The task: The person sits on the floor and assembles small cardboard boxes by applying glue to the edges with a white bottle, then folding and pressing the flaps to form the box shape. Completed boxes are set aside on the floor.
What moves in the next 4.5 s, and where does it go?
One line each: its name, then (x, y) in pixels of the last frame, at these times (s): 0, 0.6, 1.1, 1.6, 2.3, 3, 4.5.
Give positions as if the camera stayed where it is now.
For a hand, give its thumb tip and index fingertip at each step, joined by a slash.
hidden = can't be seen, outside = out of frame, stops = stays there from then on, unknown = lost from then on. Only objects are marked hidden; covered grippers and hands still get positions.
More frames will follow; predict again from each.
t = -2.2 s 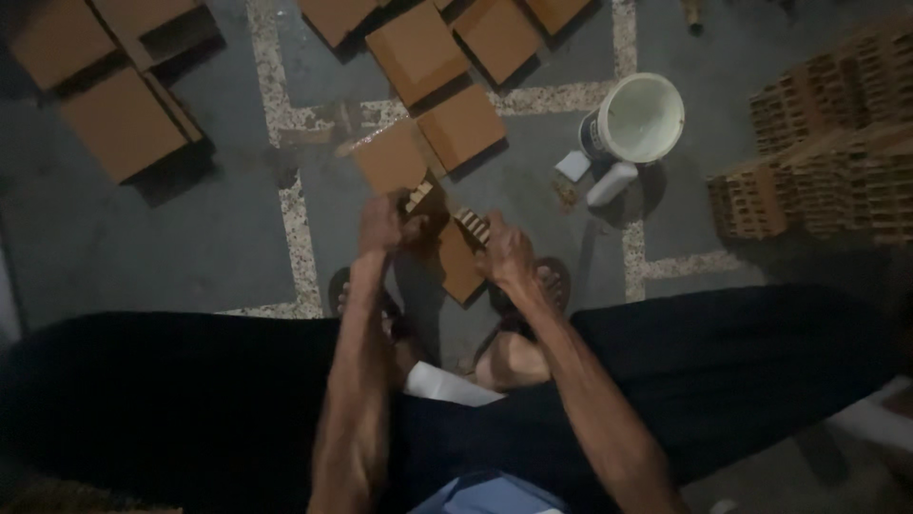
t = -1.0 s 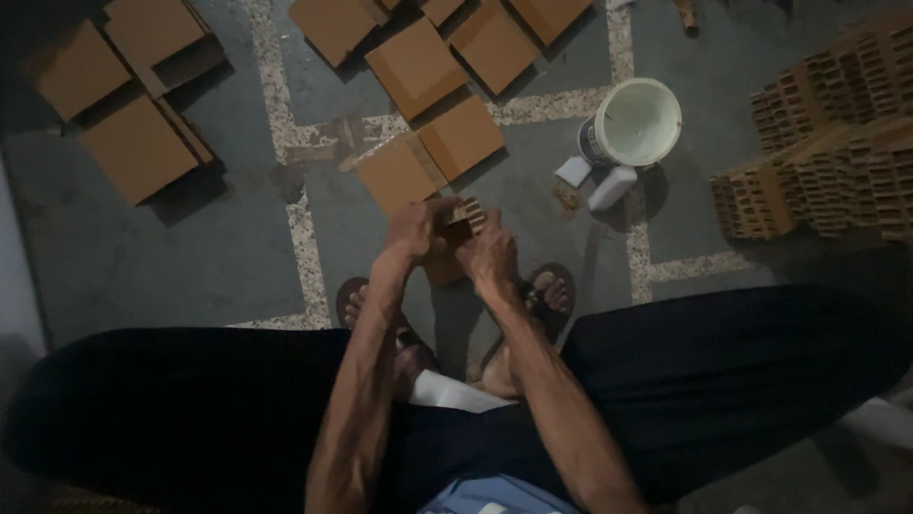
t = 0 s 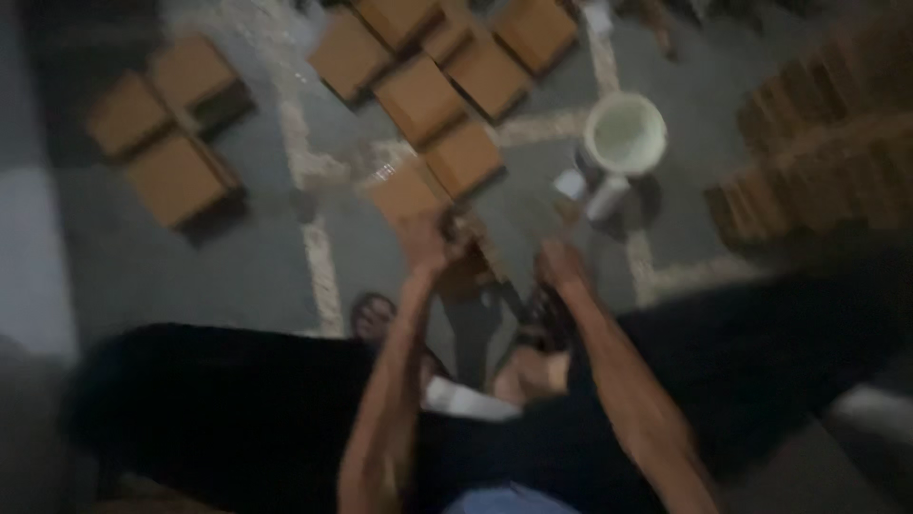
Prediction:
brown honeycomb cardboard corner box: (468, 257) (471, 269) (467, 258) (459, 260) (449, 238) (455, 262) (470, 248)
left hand: (471, 230)/(455, 207) (476, 250)/(463, 225) (468, 238)/(453, 207) (470, 242)/(459, 222) (412, 231)/(412, 186) (426, 240)/(427, 215) (468, 246)/(420, 223)
right hand: (540, 261)/(546, 264) (534, 217)/(533, 219) (492, 225)/(490, 228) (477, 237)/(478, 236) (477, 256)/(486, 215) (474, 263)/(485, 203) (480, 251)/(485, 226)

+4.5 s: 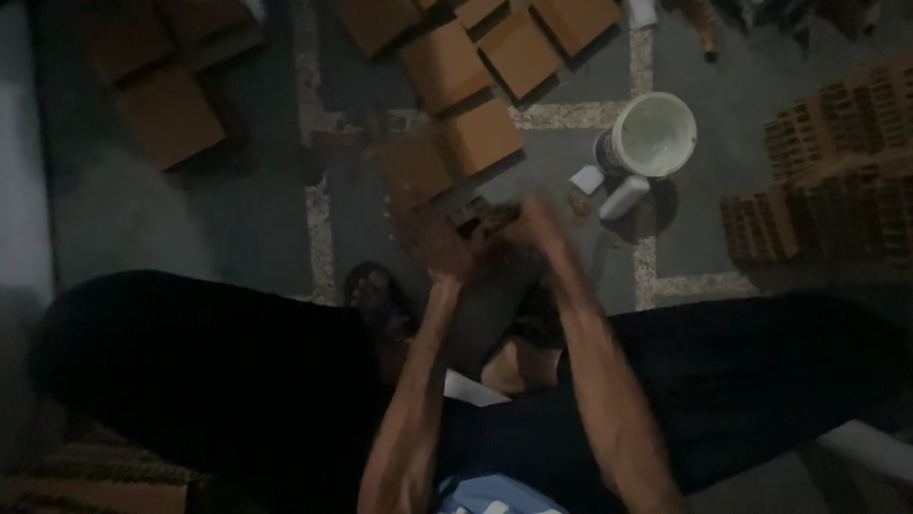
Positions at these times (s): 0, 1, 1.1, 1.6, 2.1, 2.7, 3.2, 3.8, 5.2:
brown honeycomb cardboard corner box: (481, 231) (481, 231) (468, 216) (478, 204) (483, 259) (480, 267) stops
thin rubber band: hidden hidden hidden (486, 205) (482, 251) (485, 260) (484, 261) (486, 261) (491, 262)
left hand: (480, 230)/(433, 201) (490, 229)/(430, 193) (504, 244)/(457, 209) (465, 226)/(455, 214) (430, 231)/(444, 227) (441, 237)/(446, 226) (445, 239)/(448, 230) (444, 236)/(452, 228) (452, 236)/(456, 226)
right hand: (491, 236)/(499, 211) (504, 254)/(510, 245) (509, 248)/(513, 244) (479, 274)/(481, 240) (487, 344)/(569, 217) (490, 341)/(561, 221) (485, 335)/(557, 223) (497, 343)/(545, 220) (503, 339)/(534, 223)

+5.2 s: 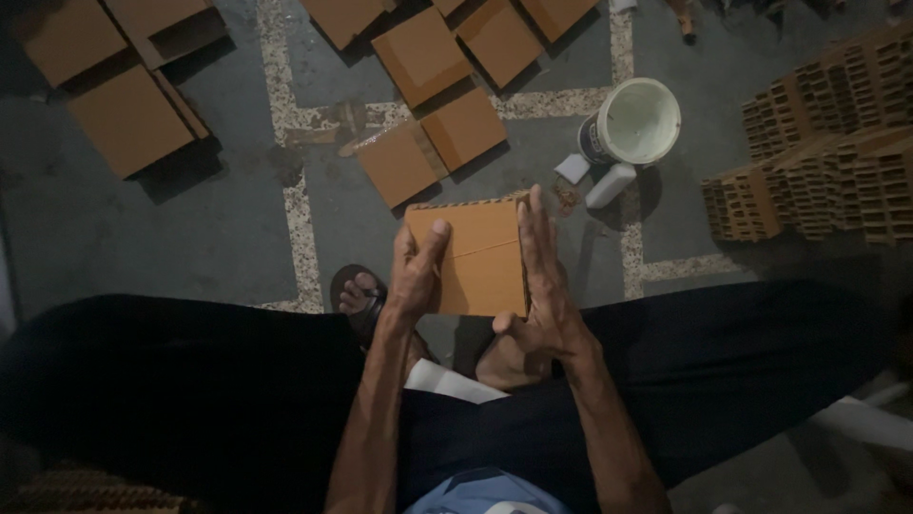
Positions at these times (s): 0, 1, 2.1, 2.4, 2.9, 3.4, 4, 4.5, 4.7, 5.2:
brown honeycomb cardboard corner box: (472, 257) (467, 258) (466, 254) (469, 252) (466, 246) (474, 252) (475, 251) (462, 238) (454, 232) (451, 228)
thin rubber band: (482, 250) (479, 249) (478, 247) (475, 245) (474, 238) (483, 247) (484, 245) (467, 234) (457, 228) (449, 222)
left hand: (439, 225)/(442, 214) (436, 225)/(441, 218) (436, 225)/(440, 218) (431, 223)/(436, 215) (428, 217)/(430, 205) (436, 225)/(439, 215) (440, 222)/(442, 213) (419, 215)/(423, 203) (407, 211)/(416, 200) (397, 209)/(407, 196)
right hand: (500, 328)/(525, 208) (488, 325)/(518, 207) (483, 322)/(520, 206) (493, 311)/(533, 200) (487, 332)/(516, 223) (509, 330)/(550, 209) (503, 325)/(553, 206) (490, 327)/(539, 215) (498, 342)/(545, 231) (496, 345)/(531, 242)

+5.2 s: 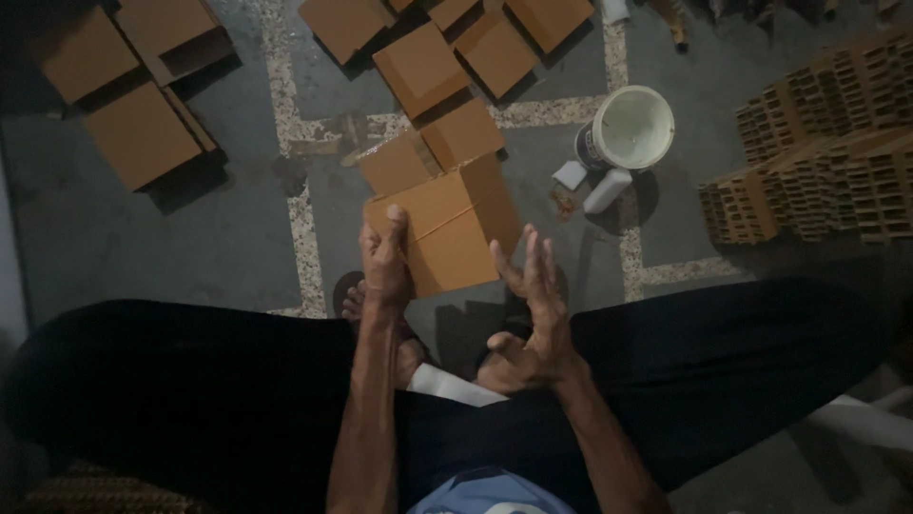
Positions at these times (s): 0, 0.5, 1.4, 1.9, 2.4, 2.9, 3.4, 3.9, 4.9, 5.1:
brown honeycomb cardboard corner box: (447, 228) (445, 223) (460, 244) (477, 259) (483, 264) (489, 268) (483, 266) (492, 274) stops
thin rubber band: (445, 223) (441, 218) (445, 252) (479, 260) (491, 266) (500, 270) (494, 265) (506, 268) stops
left hand: (394, 210)/(403, 198) (390, 211)/(403, 201) (395, 221)/(415, 204) (430, 234)/(439, 223) (449, 234)/(449, 228) (459, 237)/(458, 228) (453, 235)/(452, 227) (465, 243)/(462, 231) stops
right hand: (490, 341)/(523, 239) (500, 326)/(543, 234) (498, 280)/(536, 216) (541, 250)/(574, 168) (557, 236)/(571, 178) (541, 238)/(595, 185) (545, 237)/(581, 190) (585, 196)/(615, 160) (614, 179)/(655, 151) (615, 180)/(660, 152)

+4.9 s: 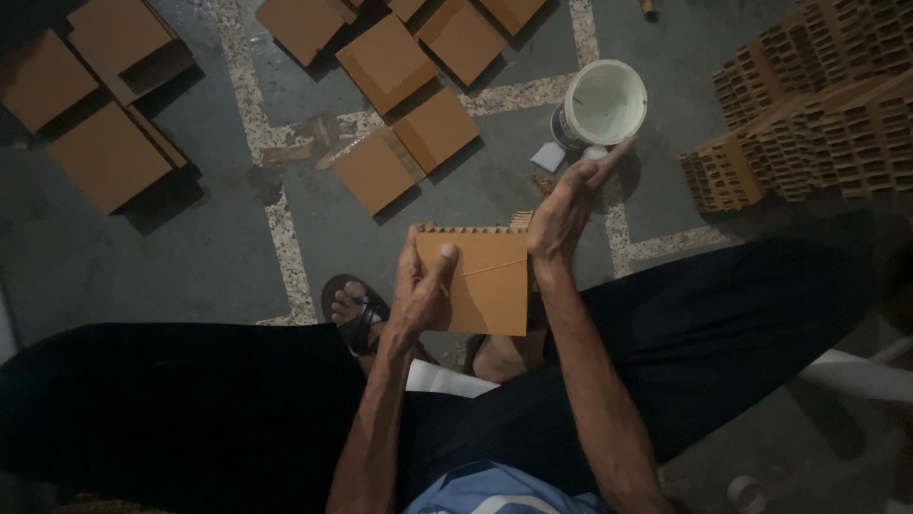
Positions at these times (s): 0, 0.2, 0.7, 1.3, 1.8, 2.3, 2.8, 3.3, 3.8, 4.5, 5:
brown honeycomb cardboard corner box: (478, 277) (478, 276) (477, 278) (477, 273) (471, 265) (468, 257) (462, 250) (458, 247) (476, 255) (480, 265) (491, 266)
thin rubber band: (492, 267) (492, 267) (493, 269) (491, 270) (480, 271) (472, 260) (464, 260) (454, 264) (481, 253) (480, 260) (491, 274)
left hand: (449, 247)/(447, 236) (448, 247)/(446, 237) (449, 248)/(446, 242) (446, 248)/(445, 236) (435, 240)/(437, 229) (419, 230)/(426, 219) (409, 228)/(417, 216) (400, 228)/(418, 223) (391, 231)/(425, 217) (398, 237)/(429, 222) (403, 236)/(437, 216)
right hand: (591, 172)/(635, 137) (592, 173)/(640, 139) (597, 171)/(648, 136) (591, 194)/(637, 154) (568, 227)/(606, 184) (527, 313)/(576, 213) (483, 320)/(551, 230) (509, 310)/(537, 246) (513, 324)/(590, 184) (550, 345)/(604, 193) (576, 323)/(618, 201)

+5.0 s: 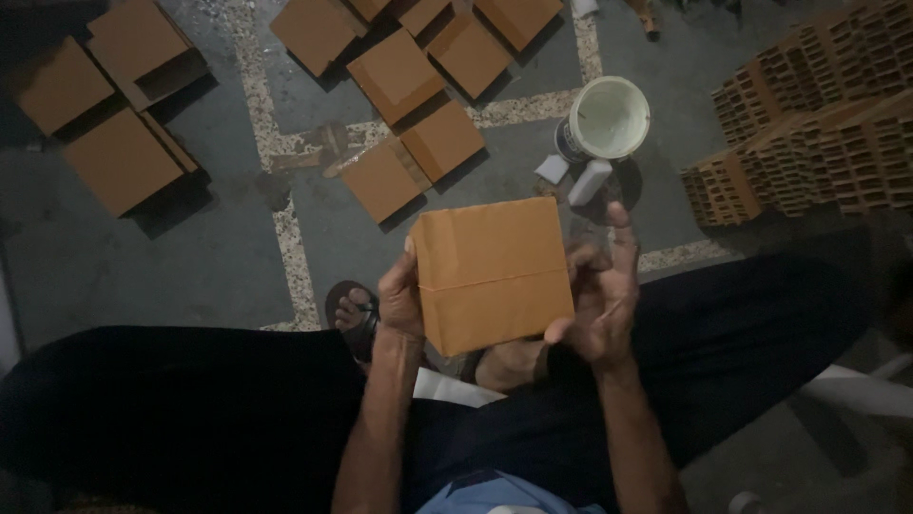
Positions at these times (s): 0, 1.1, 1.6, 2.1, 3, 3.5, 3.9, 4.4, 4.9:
brown honeycomb cardboard corner box: (491, 274) (470, 265) (465, 252) (453, 238) (470, 218) (445, 183) (458, 219) (454, 206) (812, 100)
thin rubber band: (491, 281) (463, 281) (452, 277) (440, 269) (451, 212) hidden hidden hidden hidden
left hand: (405, 243)/(439, 225) (419, 238)/(442, 236) (396, 233)/(423, 228) (375, 233)/(404, 222) (412, 236)/(430, 217) (360, 229)/(373, 220) (345, 237)/(342, 231) (343, 242)/(336, 236) (359, 226)/(348, 228)
right hand: (576, 323)/(615, 208) (486, 353)/(536, 228) (491, 382)/(530, 260) (526, 340)/(569, 243) (490, 300)/(534, 223) (493, 223)/(531, 222) (477, 239)/(513, 266) (488, 201)/(505, 211) (627, 136)/(641, 123)

